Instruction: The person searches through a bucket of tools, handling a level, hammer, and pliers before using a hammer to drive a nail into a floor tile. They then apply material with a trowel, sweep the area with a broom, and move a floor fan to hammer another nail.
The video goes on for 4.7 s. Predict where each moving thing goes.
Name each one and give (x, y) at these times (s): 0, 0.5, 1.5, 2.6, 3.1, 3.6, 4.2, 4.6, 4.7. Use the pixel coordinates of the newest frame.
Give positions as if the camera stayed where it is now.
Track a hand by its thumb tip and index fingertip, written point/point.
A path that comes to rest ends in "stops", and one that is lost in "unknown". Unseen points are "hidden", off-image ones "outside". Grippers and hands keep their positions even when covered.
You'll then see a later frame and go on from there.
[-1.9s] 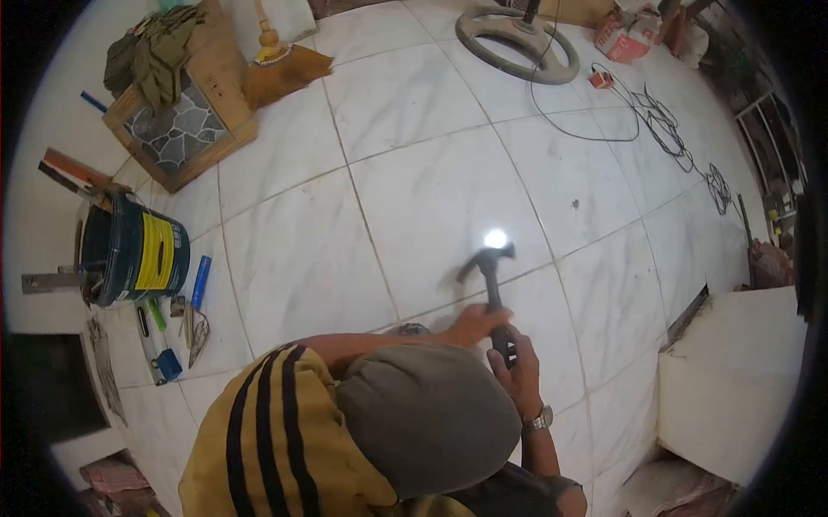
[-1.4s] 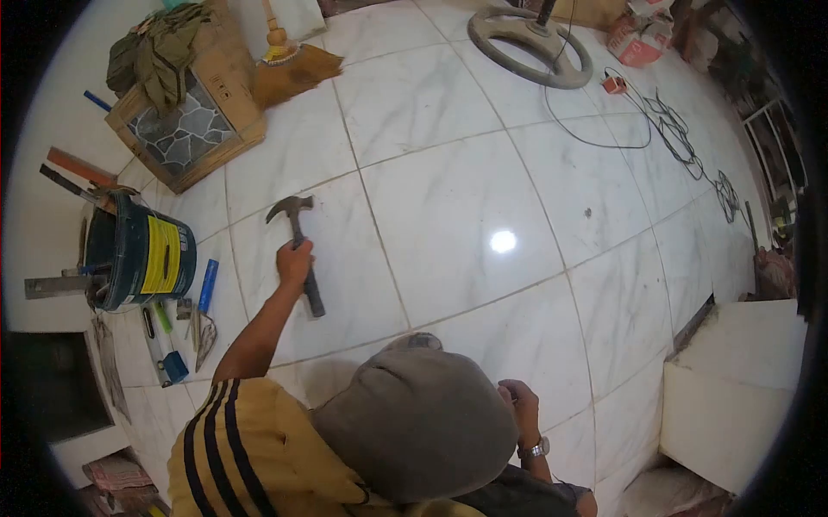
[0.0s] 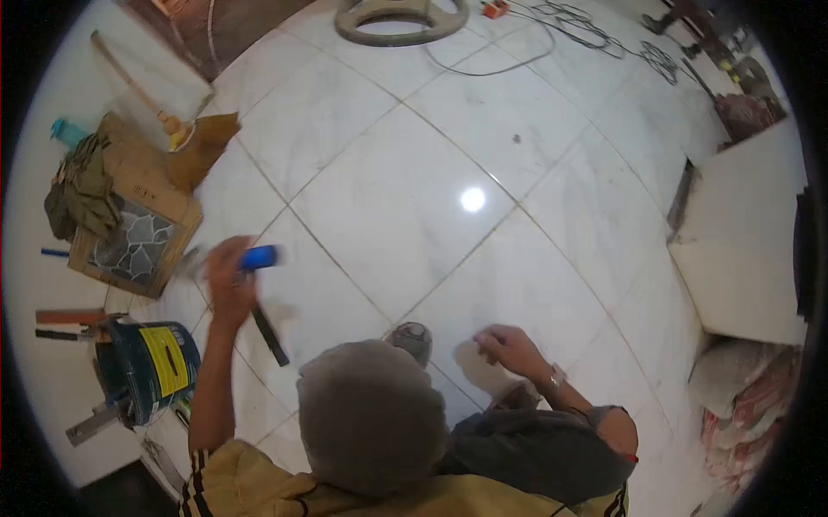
pointed trowel with blue handle: (222, 261) (561, 312) (341, 35) (458, 144) (445, 130) (424, 112) (435, 112) (420, 98) (404, 89)
left hand: (254, 273)/(252, 249) (519, 357)/(556, 359) (249, 188)/(247, 182) (250, 187)/(248, 183) (249, 188)/(248, 184) (249, 189)/(247, 184) (241, 181)/(239, 179) stops
right hand: (484, 336)/(478, 340) (555, 324)/(540, 320) (346, 70)/(367, 55) (468, 167)/(472, 149) (462, 159)/(462, 135) (446, 141)/(446, 120) (452, 138)/(453, 120) (441, 126)/(442, 108) (431, 119)/(433, 102)

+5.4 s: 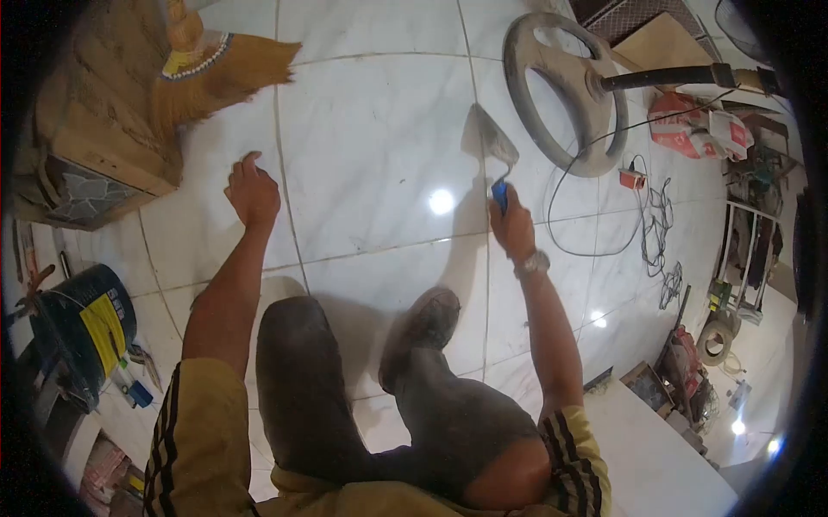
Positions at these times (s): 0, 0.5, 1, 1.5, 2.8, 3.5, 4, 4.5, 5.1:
pointed trowel with blue handle: (502, 171) (496, 138) (501, 123) (508, 271) (507, 83) outside outside outside outside
left hand: (258, 171)/(256, 154) (257, 171)/(257, 153) (255, 163)/(253, 151) (252, 143)/(249, 138) (379, 71)/(380, 62) stops
right hand: (493, 203)/(507, 185) (486, 175)/(503, 155) (495, 162)/(508, 144) (498, 303)/(516, 278) (504, 111)/(514, 89) (475, 11)/(485, 6) (470, 1)/outside outside outside

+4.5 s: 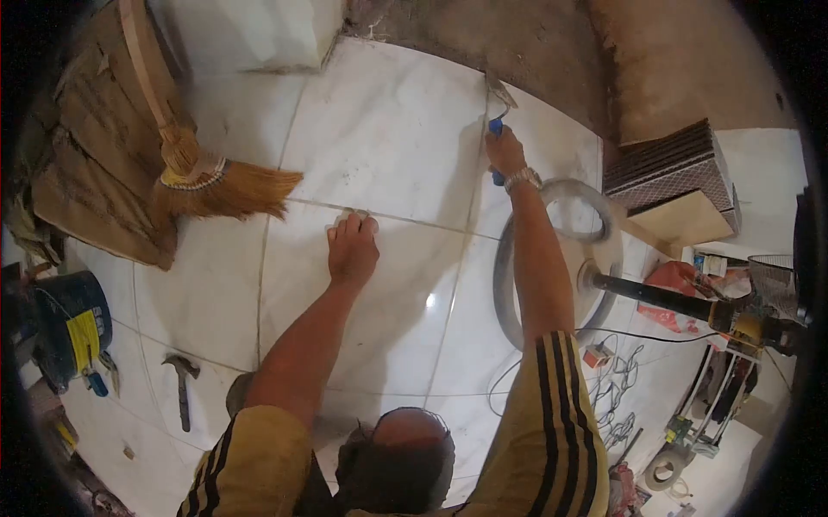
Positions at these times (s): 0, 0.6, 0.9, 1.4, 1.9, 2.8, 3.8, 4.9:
pointed trowel with blue handle: (501, 114) (497, 121) (489, 117) (485, 116) (484, 113) (525, 143) (470, 302) (499, 224)
right hand: (487, 139)/(494, 143) (479, 135)/(488, 150) (474, 131)/(485, 142) (467, 131)/(481, 142) (466, 123)/(480, 136) (495, 158)/(507, 165) (453, 321)/(468, 322) (482, 258)/(500, 249)

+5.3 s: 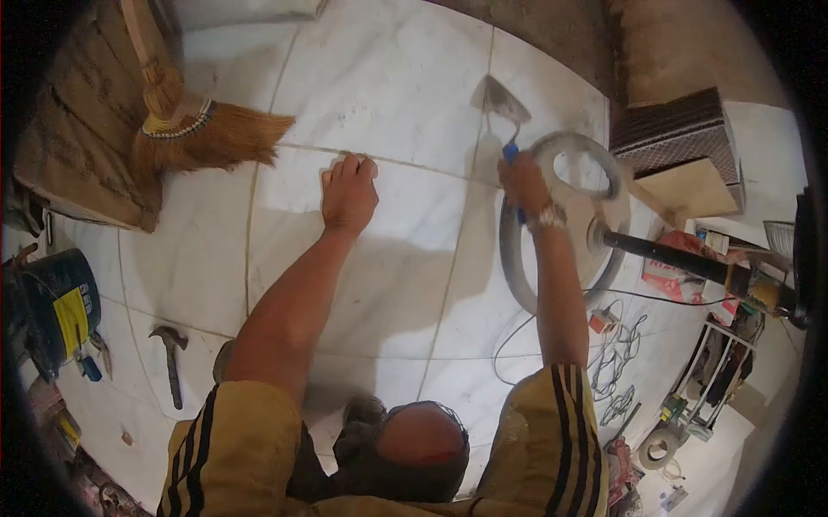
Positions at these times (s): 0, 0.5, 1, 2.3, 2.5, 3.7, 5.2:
claw hammer with black handle: (172, 366) (172, 366) (172, 366) (172, 366) (172, 366) (172, 366) (283, 465)
pointed trowel with blue handle: (512, 134) (515, 136) (513, 101) (466, 314) (440, 395) (224, 293) (156, 292)
left hand: (368, 180)/(372, 173) (366, 177)/(370, 173) (366, 176)/(370, 170) (365, 167)/(368, 160) (359, 163)/(364, 161) (275, 320)/(289, 296) (304, 336)/(306, 324)
right hand: (498, 171)/(512, 172) (497, 164)/(514, 162) (501, 117)/(507, 122) (442, 347)/(458, 349) (422, 416)/(436, 416) (233, 384)/(222, 364) (297, 456)/(297, 441)

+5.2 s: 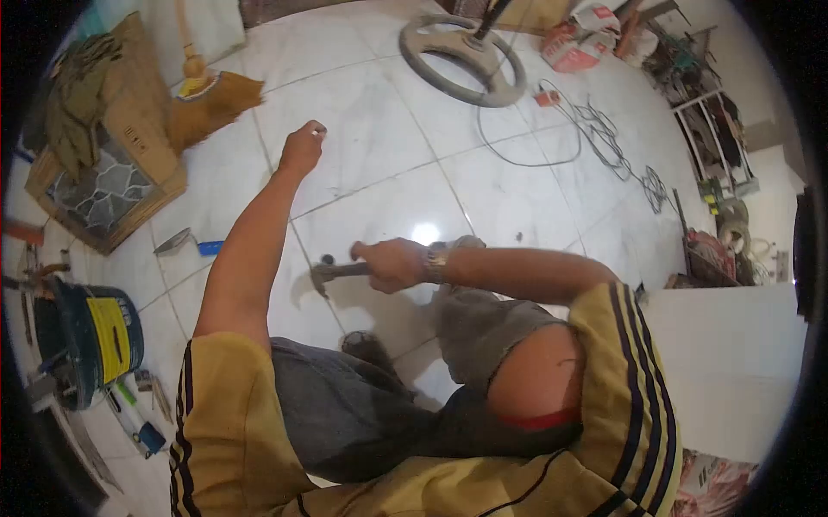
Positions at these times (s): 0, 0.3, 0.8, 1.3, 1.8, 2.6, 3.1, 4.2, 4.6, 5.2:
claw hammer with black handle: (356, 269) (454, 277) (420, 267) (314, 274) stops
straw broom with wooden handle: (193, 65) (193, 65) (193, 65) (193, 65) (193, 59) outside (424, 34) outside outside (484, 167)
left hand: (322, 139)/(321, 136) (395, 184)/(401, 177) (269, 147)/(266, 148) (216, 178)/(213, 177) stops
right hand: (374, 281)/(365, 262) (468, 303)/(468, 290) (432, 282)/(418, 268) (374, 242)/(363, 239) (156, 27)/outside outside outside outside outside (642, 248)/(638, 240)

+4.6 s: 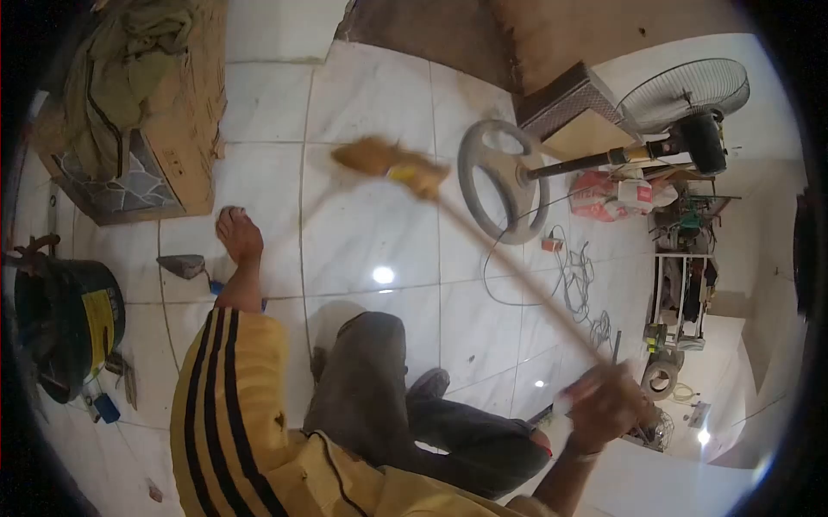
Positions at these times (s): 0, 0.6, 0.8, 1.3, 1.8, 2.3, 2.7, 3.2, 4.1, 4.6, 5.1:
straw broom with wooden handle: (468, 225) (478, 333) (448, 314) (408, 89) (405, 169) (477, 124) (447, 149) (472, 178) (443, 128) (432, 108) (447, 367)
right hand: (623, 379)/(605, 363) (548, 432)/(549, 423) (524, 405)/(527, 402) (453, 165)/(465, 178) (454, 270)/(461, 269) (494, 244)/(490, 251) (473, 234)/(475, 230) (502, 321)/(511, 301) (446, 247)/(462, 224) (449, 203)/(456, 192) (486, 459)/(492, 451)

